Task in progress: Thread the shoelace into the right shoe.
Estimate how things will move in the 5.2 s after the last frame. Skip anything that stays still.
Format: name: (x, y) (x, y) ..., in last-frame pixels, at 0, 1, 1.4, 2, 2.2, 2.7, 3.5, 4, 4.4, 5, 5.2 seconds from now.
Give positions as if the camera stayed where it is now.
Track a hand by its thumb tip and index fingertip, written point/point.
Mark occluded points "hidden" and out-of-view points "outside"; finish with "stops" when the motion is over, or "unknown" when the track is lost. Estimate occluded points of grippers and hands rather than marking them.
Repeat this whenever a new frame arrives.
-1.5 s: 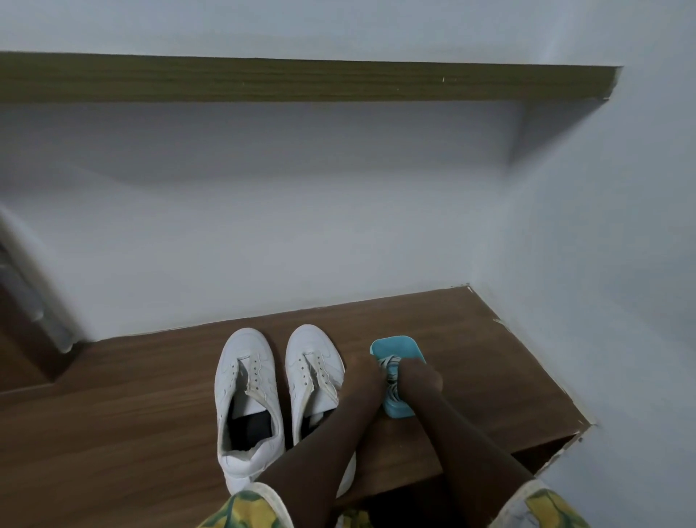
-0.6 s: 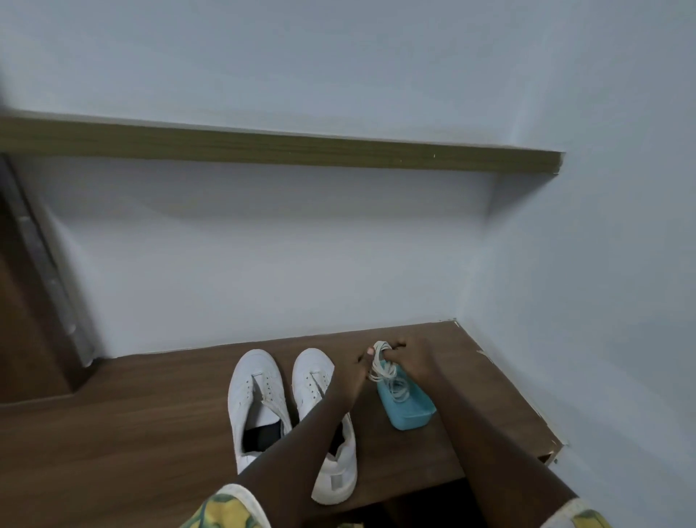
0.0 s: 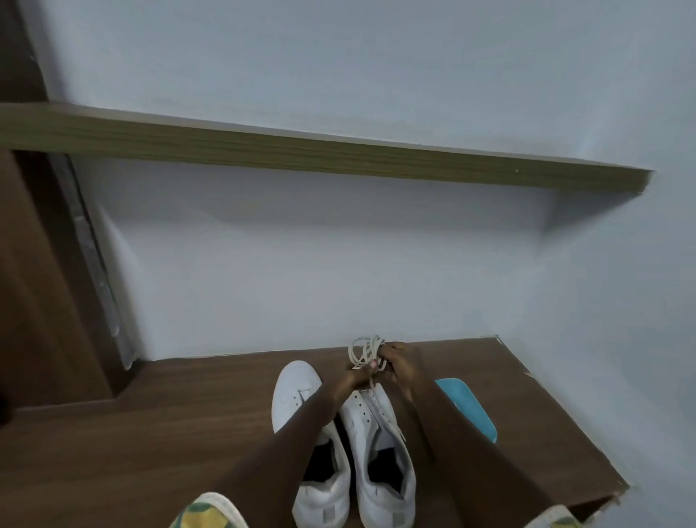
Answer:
white shoelace: (367, 353) (408, 399) (422, 412) (419, 418) (414, 421) (406, 431) (422, 410) (425, 412) (430, 416) (399, 403) (370, 387)
white sneaker: (376, 449) (376, 449) (376, 449) (376, 449) (376, 449) (377, 449) (375, 449) (377, 447) (377, 450) (390, 478) (391, 482)
left hand: (376, 364)/(384, 370) (345, 352)/(347, 357) (391, 364)/(396, 363) (379, 372)/(389, 373) (379, 381)/(378, 376) (368, 402)/(370, 405) (359, 402)/(356, 401) (351, 396)/(355, 398) (357, 394)/(359, 394) (328, 390)/(339, 379) (354, 383)/(362, 376)
right hand: (375, 352)/(368, 353) (415, 386)/(406, 395) (391, 364)/(392, 367) (384, 374)/(376, 371) (389, 383)/(386, 389) (386, 395)/(380, 394) (384, 391)/(375, 392) (377, 402)/(377, 393) (378, 387)/(382, 394) (390, 422)/(393, 420) (388, 413)/(384, 401)

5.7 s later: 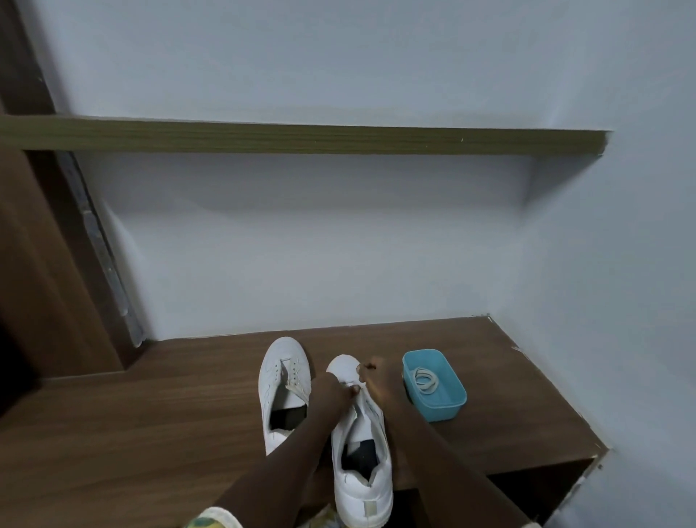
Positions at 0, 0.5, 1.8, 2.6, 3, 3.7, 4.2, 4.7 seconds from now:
white shoelace: (361, 370) (388, 384) (387, 384) (393, 380) (384, 379) (388, 384) (385, 382) (382, 382)
left hand: (354, 385)/(339, 400) (333, 384)/(326, 397) (330, 391)/(324, 397) (313, 381)/(319, 374) (276, 344)/(286, 345) (330, 381)/(332, 377) (264, 347)/(271, 349) (260, 332)/(260, 311)
right hand: (363, 370)/(356, 377) (350, 376)/(346, 378) (346, 382)/(341, 388) (343, 387)/(361, 375) (345, 390)/(375, 387) (347, 388)/(364, 399) (355, 398)/(371, 396) (348, 386)/(370, 394)

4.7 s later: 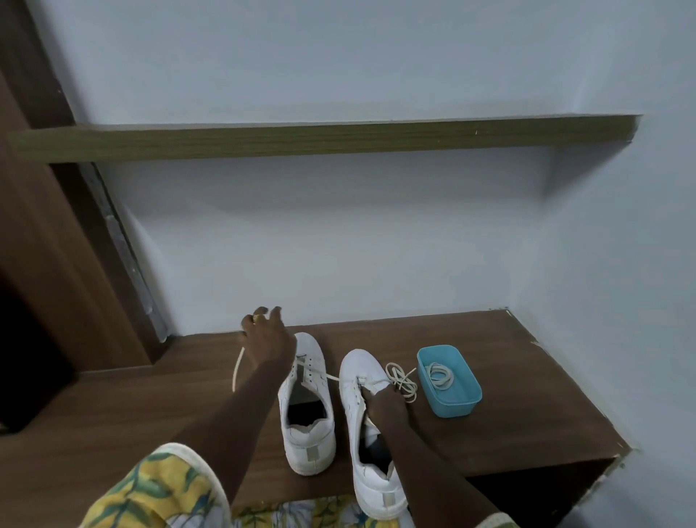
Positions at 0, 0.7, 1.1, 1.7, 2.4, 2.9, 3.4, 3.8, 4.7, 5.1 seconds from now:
white shoelace: (396, 379) (395, 378) (358, 377) (332, 376) (380, 359) (386, 368) (387, 365) (383, 360) stops
white sneaker: (370, 431) (374, 430) (370, 431) (371, 425) (371, 425) (371, 425) (371, 425) (374, 424) (371, 417) (358, 413)
left hand: (276, 330)/(276, 310) (353, 373)/(356, 378) (305, 339)/(315, 336) (310, 327)/(320, 329) (301, 316)/(307, 315) (314, 320)/(322, 319) (332, 366)/(332, 374) (345, 365)/(335, 375) (325, 374)/(327, 369) (320, 359)/(322, 358)
right hand: (363, 382)/(385, 388) (367, 384)/(391, 384) (365, 383)/(395, 379) (374, 374)/(370, 377) (407, 323)/(410, 317) (420, 326)/(422, 319) (366, 364)/(377, 383) (367, 368)/(370, 373) (365, 377)/(369, 370) (372, 369)/(374, 368)

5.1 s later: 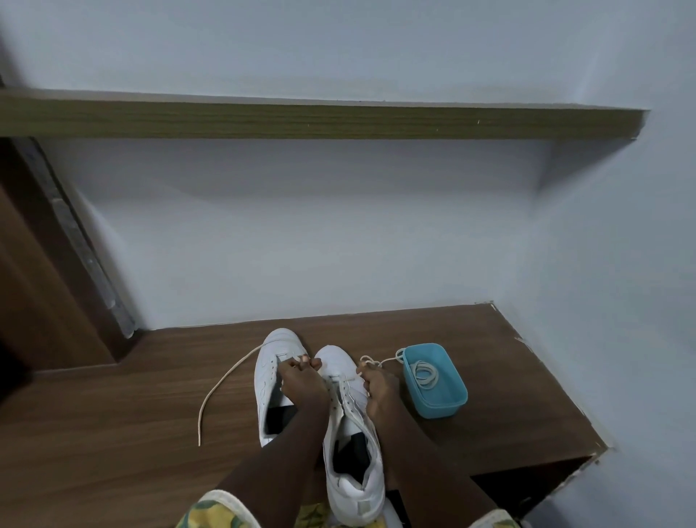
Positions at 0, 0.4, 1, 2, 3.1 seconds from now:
white shoelace: (364, 363) (356, 353) (352, 298) (340, 206) (328, 190)
left hand: (302, 361)/(303, 360) (283, 320)/(294, 313) (274, 211)/(289, 205) (277, 17)/(301, 17) outside/(340, 7)
right hand: (357, 370)/(359, 370) (358, 320)/(355, 320) (359, 220)/(355, 215) outside/(333, 9) outside

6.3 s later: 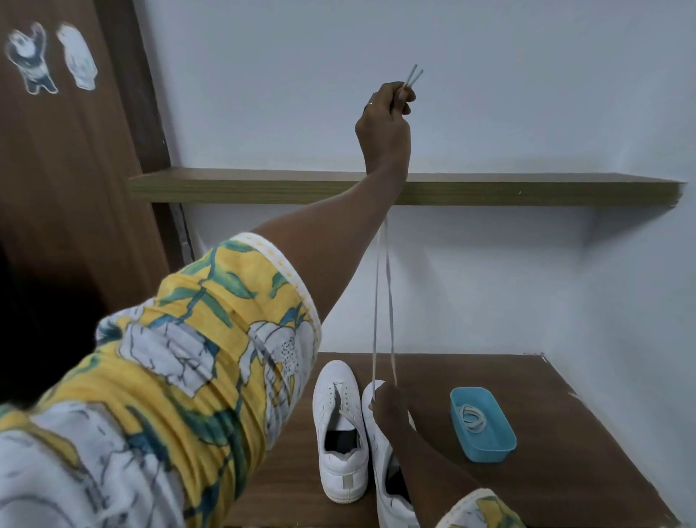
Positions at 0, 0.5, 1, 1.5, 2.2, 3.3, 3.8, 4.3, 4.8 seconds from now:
white shoelace: (383, 272) (382, 266) (391, 263) (402, 263) (407, 275) (396, 314) (396, 341) (395, 366) (395, 366)
white sneaker: hidden hidden (387, 379) (387, 379) (387, 379) (387, 379) (387, 379) (393, 403) (395, 422)
left hand: (392, 104)/(408, 107) (369, 94)/(389, 90) (390, 81)/(411, 75) (403, 71)/(423, 74) (386, 141)/(398, 142) (391, 267)/(402, 267) unknown

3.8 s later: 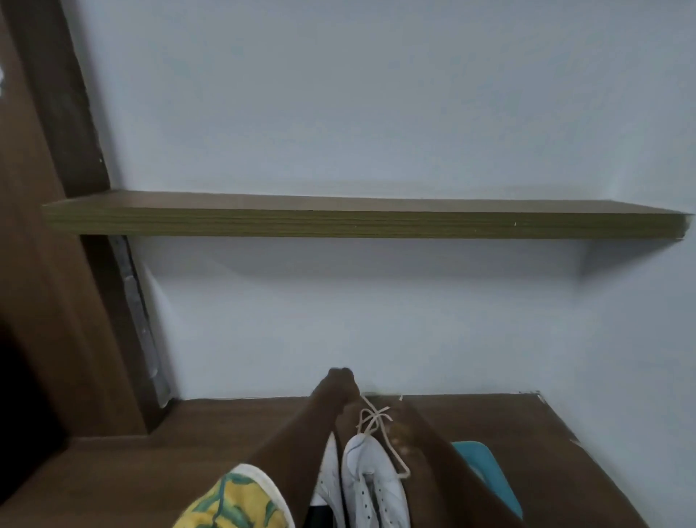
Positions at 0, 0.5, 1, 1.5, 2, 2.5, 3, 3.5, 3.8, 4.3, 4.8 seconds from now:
white shoelace: (380, 393) (380, 420) (380, 420) (374, 413) (373, 413) (378, 419) (390, 419) (400, 410) (408, 418) (427, 419) (425, 430)
white sneaker: (374, 492) (374, 518) outside (379, 510) (381, 511) (385, 518) stops

